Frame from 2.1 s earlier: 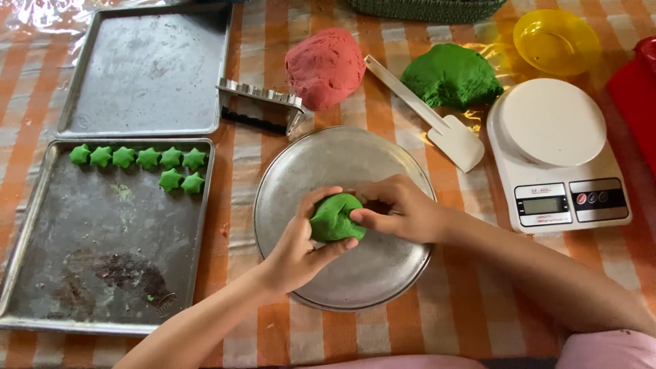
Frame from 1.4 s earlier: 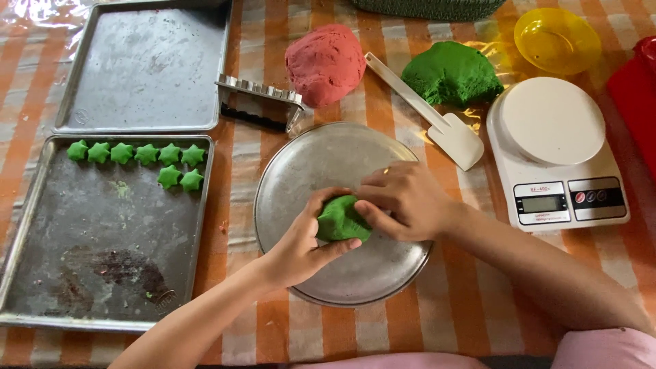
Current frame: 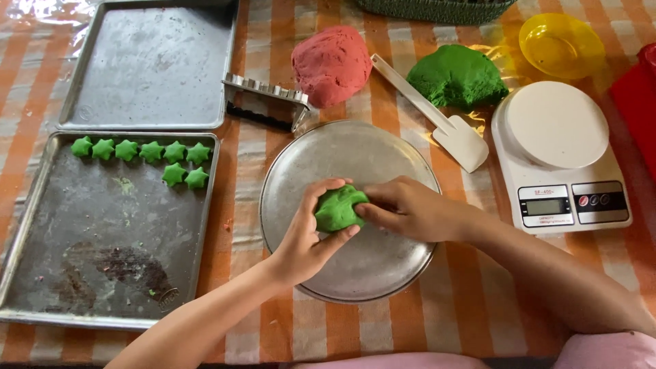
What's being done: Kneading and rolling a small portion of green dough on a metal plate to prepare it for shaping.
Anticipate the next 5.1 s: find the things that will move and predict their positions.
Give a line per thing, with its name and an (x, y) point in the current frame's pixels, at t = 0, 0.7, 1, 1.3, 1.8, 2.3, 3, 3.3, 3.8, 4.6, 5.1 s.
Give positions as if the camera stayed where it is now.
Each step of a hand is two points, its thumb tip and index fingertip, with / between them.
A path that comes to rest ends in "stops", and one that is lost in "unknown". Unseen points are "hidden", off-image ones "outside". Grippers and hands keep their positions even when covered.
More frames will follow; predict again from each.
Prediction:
small ball of green dough: (340, 209) (342, 216) (347, 209) (353, 225) (356, 216) (339, 264) (368, 230) hidden hidden (367, 215) (367, 220)
left hand: (354, 227)/(341, 182) (357, 228)/(346, 189) (353, 214)/(350, 181) (353, 215)/(361, 183) (345, 270)/(326, 177) (319, 303)/(312, 194) (320, 301)/(319, 196) (310, 263)/(320, 196) (328, 285)/(304, 192) (335, 267)/(302, 230) (325, 266)/(303, 221)
right hand: (358, 209)/(373, 225) (383, 177)/(374, 200) (344, 236)/(344, 179) (335, 236)/(343, 184) (348, 232)/(345, 194) (337, 269)/(309, 255) (351, 215)/(336, 195) (322, 299)/(307, 248) (312, 274)/(298, 231) (342, 240)/(385, 236) (328, 269)/(329, 245)

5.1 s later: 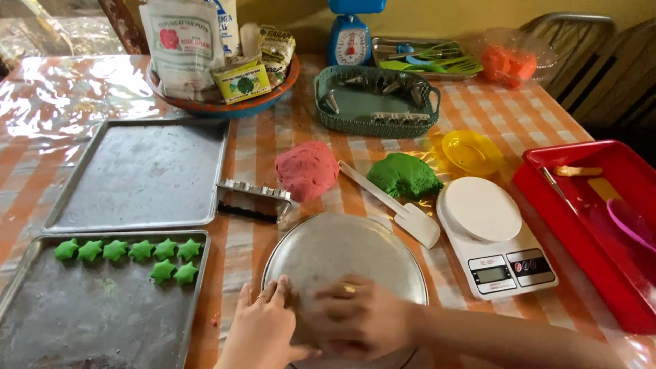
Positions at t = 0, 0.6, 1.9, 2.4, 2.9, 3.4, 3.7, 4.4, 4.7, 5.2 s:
small ball of green dough: (352, 296) (351, 302) (359, 295) hidden hidden hidden (326, 275) (330, 287) (331, 292) (317, 281)
left hand: (310, 354)/(286, 308) (318, 359)/(283, 320) (320, 355)/(287, 292) (319, 354)/(286, 301) (320, 352)/(285, 312) (321, 358)/(288, 306) (322, 361)/(296, 294) outside/(285, 323) outside/(286, 322) (309, 367)/(284, 318)
right hand: (323, 346)/(321, 323) (347, 344)/(342, 338) (341, 318)/(352, 300) (343, 351)/(360, 341) (335, 342)/(333, 330) (311, 318)/(313, 308) (311, 280)/(316, 276) (338, 327)/(346, 324) (314, 293)/(325, 288) (306, 286)/(311, 279)

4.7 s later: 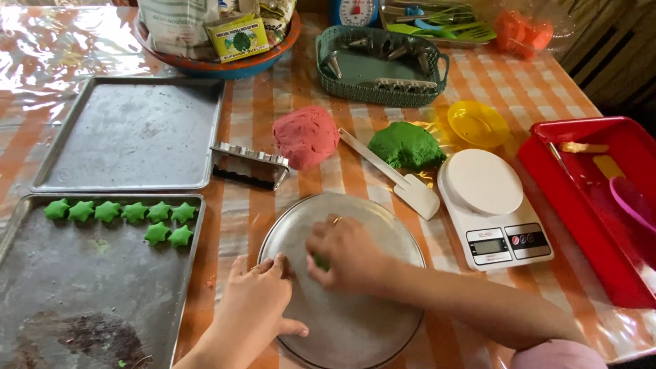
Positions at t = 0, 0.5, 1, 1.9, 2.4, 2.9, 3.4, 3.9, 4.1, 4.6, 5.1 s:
small ball of green dough: (326, 260) (313, 249) (351, 265) (357, 245) (355, 257) (349, 270) (334, 273) (318, 277) (330, 276) (312, 259) (316, 251)
left hand: (303, 337)/(281, 288) (303, 330)/(279, 285) (308, 277)/(270, 274) (378, 248)/(383, 215) (376, 262)/(355, 261) (377, 280)/(363, 270) (352, 251)/(363, 248) (343, 273)/(338, 277) (350, 270)/(338, 272) (317, 234)/(330, 239) (353, 287)/(353, 280)
right hand: (309, 261)/(320, 256) (301, 254)/(306, 247) (332, 270)/(333, 262) (364, 204)/(358, 197) (360, 206)/(356, 204) (358, 211)/(353, 210) (358, 213)/(353, 214) (355, 217)/(351, 216) stops

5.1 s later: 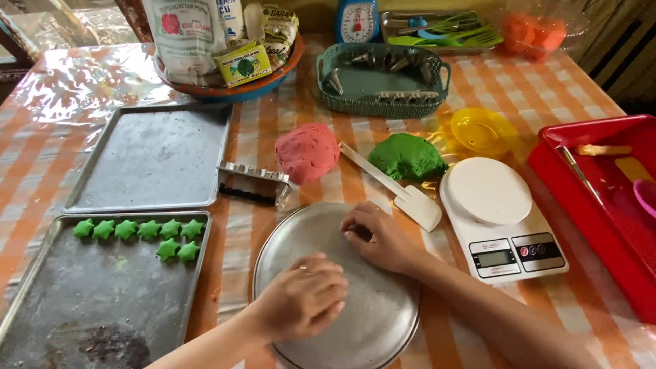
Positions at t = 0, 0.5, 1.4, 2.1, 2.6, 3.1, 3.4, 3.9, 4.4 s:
small ball of green dough: (308, 266) (314, 260) (300, 299) (317, 277) (326, 266) (330, 301) (318, 287) (301, 266) hidden
left hand: (341, 302)/(342, 294) (352, 258)/(353, 253) (323, 290)/(320, 299) (367, 277)/(356, 276) (345, 245)/(348, 262) (354, 294)/(347, 297) (357, 250)/(344, 258) (297, 251)/(308, 239) (360, 284)/(357, 282)

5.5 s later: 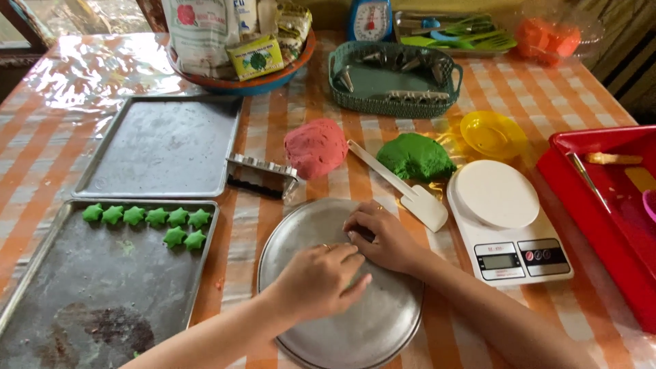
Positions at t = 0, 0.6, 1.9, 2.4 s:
small ball of green dough: hidden (331, 270) (336, 249) (334, 273)
left hand: (370, 277)/(356, 262) (350, 278)/(349, 277) (356, 241)/(354, 247) (318, 345)/(297, 248)
right hand: (352, 233)/(347, 233) (350, 234)/(347, 231) (349, 236)/(346, 233) (339, 256)/(328, 226)

